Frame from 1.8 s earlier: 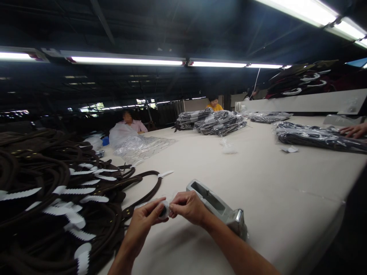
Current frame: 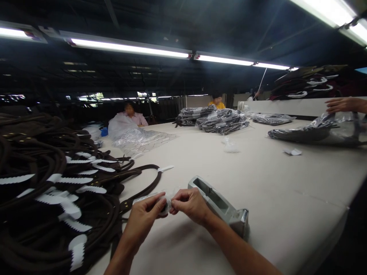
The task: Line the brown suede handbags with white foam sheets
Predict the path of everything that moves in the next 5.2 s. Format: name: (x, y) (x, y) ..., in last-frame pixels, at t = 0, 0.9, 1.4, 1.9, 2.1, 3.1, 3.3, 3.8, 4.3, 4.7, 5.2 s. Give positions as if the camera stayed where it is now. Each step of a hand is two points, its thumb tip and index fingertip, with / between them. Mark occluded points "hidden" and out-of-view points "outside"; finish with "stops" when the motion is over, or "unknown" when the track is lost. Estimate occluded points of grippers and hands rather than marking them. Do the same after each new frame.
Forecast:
small clear tape roll: (166, 204) (164, 204) (165, 204) (161, 199) (162, 198) (166, 199) stops
left hand: (168, 199)/(166, 193) (166, 197)/(164, 191) (168, 198)/(164, 191) (163, 194)/(158, 186) (164, 194)/(159, 186) (169, 198)/(165, 188) (168, 197)/(164, 188) (164, 194)/(162, 185) (167, 199)/(164, 187) (167, 198)/(165, 186) (167, 200)/(167, 187)
right hand: (172, 204)/(170, 207) (169, 205)/(168, 205) (169, 204)/(170, 205) (167, 201)/(168, 200) (168, 199)/(168, 200) (175, 200)/(175, 204) (177, 198)/(176, 200) (170, 200)/(169, 202) stops

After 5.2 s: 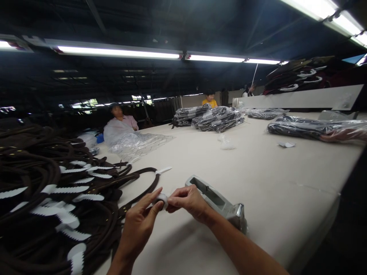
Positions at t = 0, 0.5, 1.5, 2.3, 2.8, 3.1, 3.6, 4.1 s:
small clear tape roll: (162, 202) (168, 201) (168, 200) (169, 200) (163, 195) (164, 196) (166, 196) (156, 194)
left hand: (163, 202)/(163, 189) (167, 203)/(167, 190) (167, 201)/(165, 188) (167, 202)/(165, 189) (162, 200)/(163, 189) (162, 201)/(166, 192) (165, 201)/(169, 191) (155, 195)/(152, 187)
right hand: (167, 201)/(168, 204) (173, 203)/(175, 197) (173, 201)/(176, 198) (174, 202)/(177, 197) (168, 194)/(171, 193) (169, 193)/(170, 196) (173, 197)/(175, 197) (177, 192)/(179, 193)

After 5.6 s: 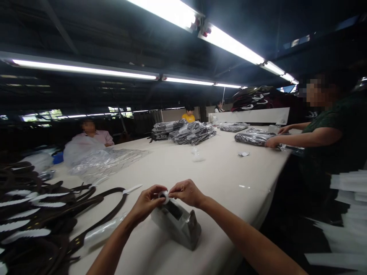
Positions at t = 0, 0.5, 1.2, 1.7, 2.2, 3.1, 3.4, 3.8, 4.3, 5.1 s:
small clear tape roll: (164, 196) (165, 203) (168, 204) (169, 207) (169, 205) (168, 205) (168, 205) (169, 205) stops
left hand: (168, 199)/(168, 192) (166, 204)/(168, 203) (168, 201)/(173, 204) (164, 205)/(171, 202) (163, 202)/(169, 203) (166, 202)/(168, 201) (165, 201)/(169, 200) (161, 205)/(170, 199) (161, 210)/(171, 198) (163, 214)/(171, 200)
right hand: (169, 197)/(168, 196) (171, 207)/(169, 207) (172, 207)/(171, 207) (173, 214)/(171, 212) (173, 210)/(170, 210) (174, 210)/(168, 208) (174, 208)/(168, 208) (174, 208)/(172, 210) (186, 211)/(186, 216) (206, 224)/(201, 227)

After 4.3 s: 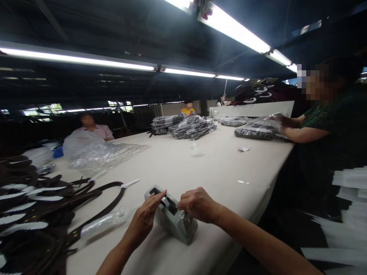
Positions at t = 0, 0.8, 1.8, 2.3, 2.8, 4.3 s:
clear plastic sleeve of tape rolls: (104, 225) (104, 225) (104, 225) (110, 221) (148, 167) (210, 174)
left hand: (156, 206)/(166, 193) (158, 209)/(166, 196) (140, 233)/(144, 213) (108, 226)/(110, 212) (149, 172)/(146, 163) outside
right hand: (181, 207)/(181, 212) (201, 221)/(195, 223) (199, 222)/(193, 222) (180, 237)/(187, 207) (193, 242)/(192, 203) (215, 217)/(219, 190)

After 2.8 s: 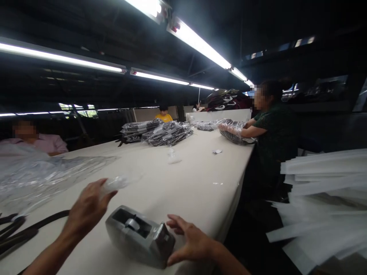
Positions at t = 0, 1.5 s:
clear plastic sleeve of tape rolls: (111, 186) (186, 182)
right hand: (168, 267)/(168, 219) (193, 228)/(196, 197)

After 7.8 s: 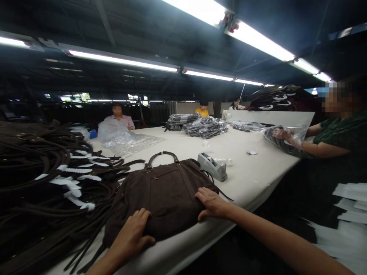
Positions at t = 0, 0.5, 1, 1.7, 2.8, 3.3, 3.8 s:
brown suede handbag: (162, 200) (165, 200) (163, 196) (160, 190) (157, 192) (157, 192) (161, 197)
right hand: (198, 221)/(196, 201) (199, 203)/(197, 193) (188, 196)/(189, 190) (196, 195)/(186, 191) (189, 216)/(179, 194) (193, 208)/(185, 197) (202, 203)/(189, 197)

